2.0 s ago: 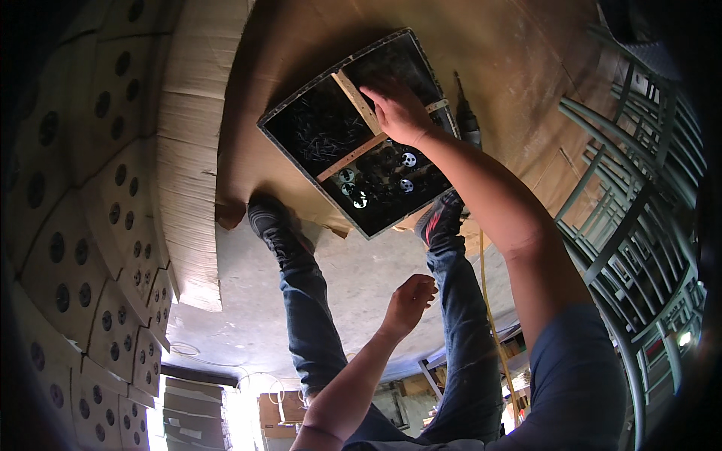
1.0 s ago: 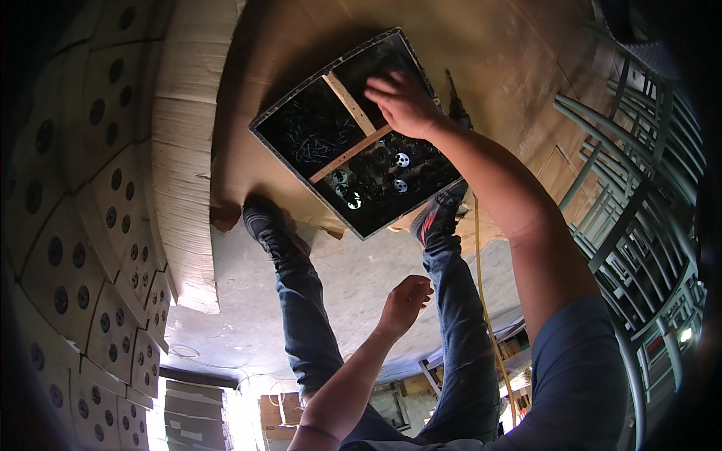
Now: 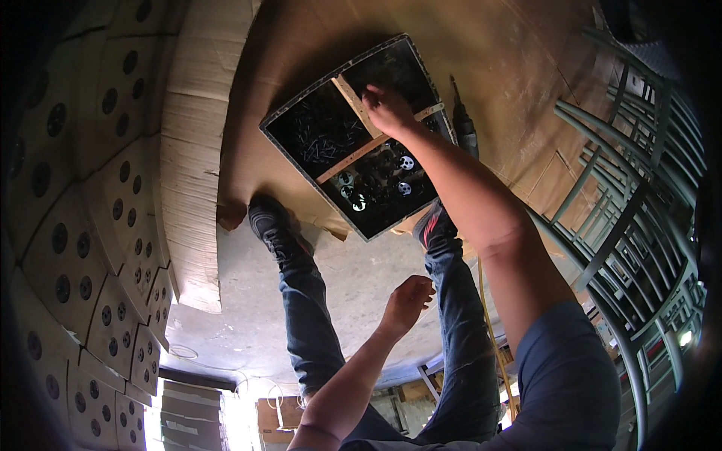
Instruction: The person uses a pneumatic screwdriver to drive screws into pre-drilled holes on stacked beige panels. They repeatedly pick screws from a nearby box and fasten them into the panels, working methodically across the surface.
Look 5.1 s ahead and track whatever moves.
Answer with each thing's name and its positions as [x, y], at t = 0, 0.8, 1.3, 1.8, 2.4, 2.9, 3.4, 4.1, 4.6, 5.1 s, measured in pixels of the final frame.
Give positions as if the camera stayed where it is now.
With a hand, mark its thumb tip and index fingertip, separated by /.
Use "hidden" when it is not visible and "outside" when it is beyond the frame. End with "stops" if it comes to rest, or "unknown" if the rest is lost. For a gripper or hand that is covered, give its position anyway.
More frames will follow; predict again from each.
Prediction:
right hand: [364, 92]/[364, 87] [362, 86]/[370, 88] [332, 88]/[336, 102] [359, 103]/[365, 90] [383, 86]/[387, 68] [378, 109]/[363, 89] [385, 116]/[373, 104] [382, 122]/[383, 114] [379, 123]/[379, 115] [385, 117]/[381, 107]

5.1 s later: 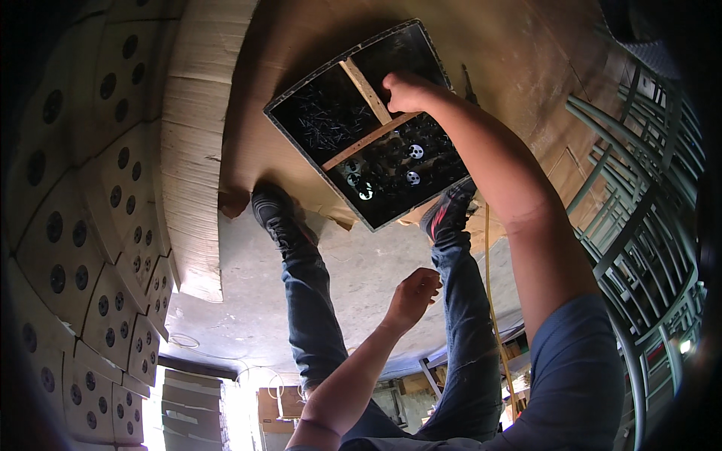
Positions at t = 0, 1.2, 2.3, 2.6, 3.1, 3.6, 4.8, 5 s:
right hand: [395, 105]/[390, 95] [408, 74]/[409, 76] [394, 97]/[392, 98] [393, 89]/[400, 82] [391, 96]/[395, 94] [387, 89]/[394, 87] [391, 80]/[399, 83] [385, 81]/[398, 79]

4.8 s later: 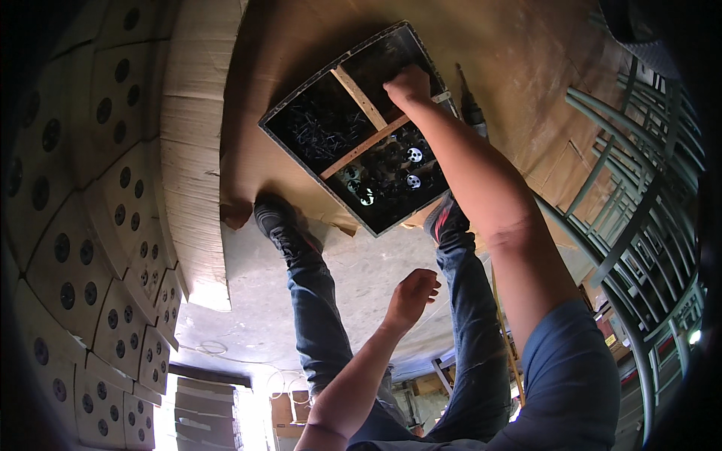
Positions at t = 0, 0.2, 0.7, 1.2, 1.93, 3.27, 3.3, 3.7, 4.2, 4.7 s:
black hardware box with wooden dividers: [367, 129] [367, 129] [367, 129] [367, 126] [361, 186] [381, 223] [380, 223] [370, 232] stops
gray pneumatic screwdriver: [470, 112] [470, 112] [470, 112] [470, 112] [493, 121] [506, 107] [506, 105] [500, 99] [497, 92] [493, 91]
left hand: [431, 279]/[435, 278] [432, 280]/[437, 279] [393, 259]/[398, 256] [334, 171]/[319, 178] [364, 239]/[360, 236] [344, 201]/[330, 184] [344, 201]/[330, 184] [338, 229]/[319, 207] [279, 255]/[275, 250] [359, 241]/[358, 243]
right hand: [387, 83]/[396, 85] [381, 84]/[394, 81] [381, 131]/[382, 125] [484, 189]/[503, 173] [495, 153]/[506, 149] [526, 120]/[530, 102] [527, 121]/[531, 103] [523, 117]/[527, 100] [519, 98]/[516, 99] [514, 99]/[512, 98]

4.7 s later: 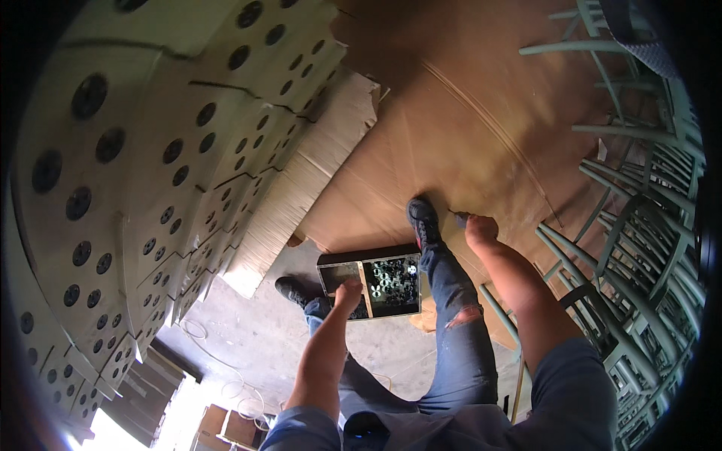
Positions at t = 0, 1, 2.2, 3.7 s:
black hardware box with wooden dividers: [371, 283] [377, 280] [341, 288] [353, 289]
gray pneumatic screwdriver: [466, 220] [409, 184] [367, 230] [382, 209]
left hand: [361, 284]/[360, 286] [378, 259]/[371, 249] [324, 269]/[320, 267] [303, 284]/[301, 279]
right hand: [475, 227]/[476, 226] [429, 194]/[421, 174] [381, 243]/[370, 223] [359, 172]/[394, 147]

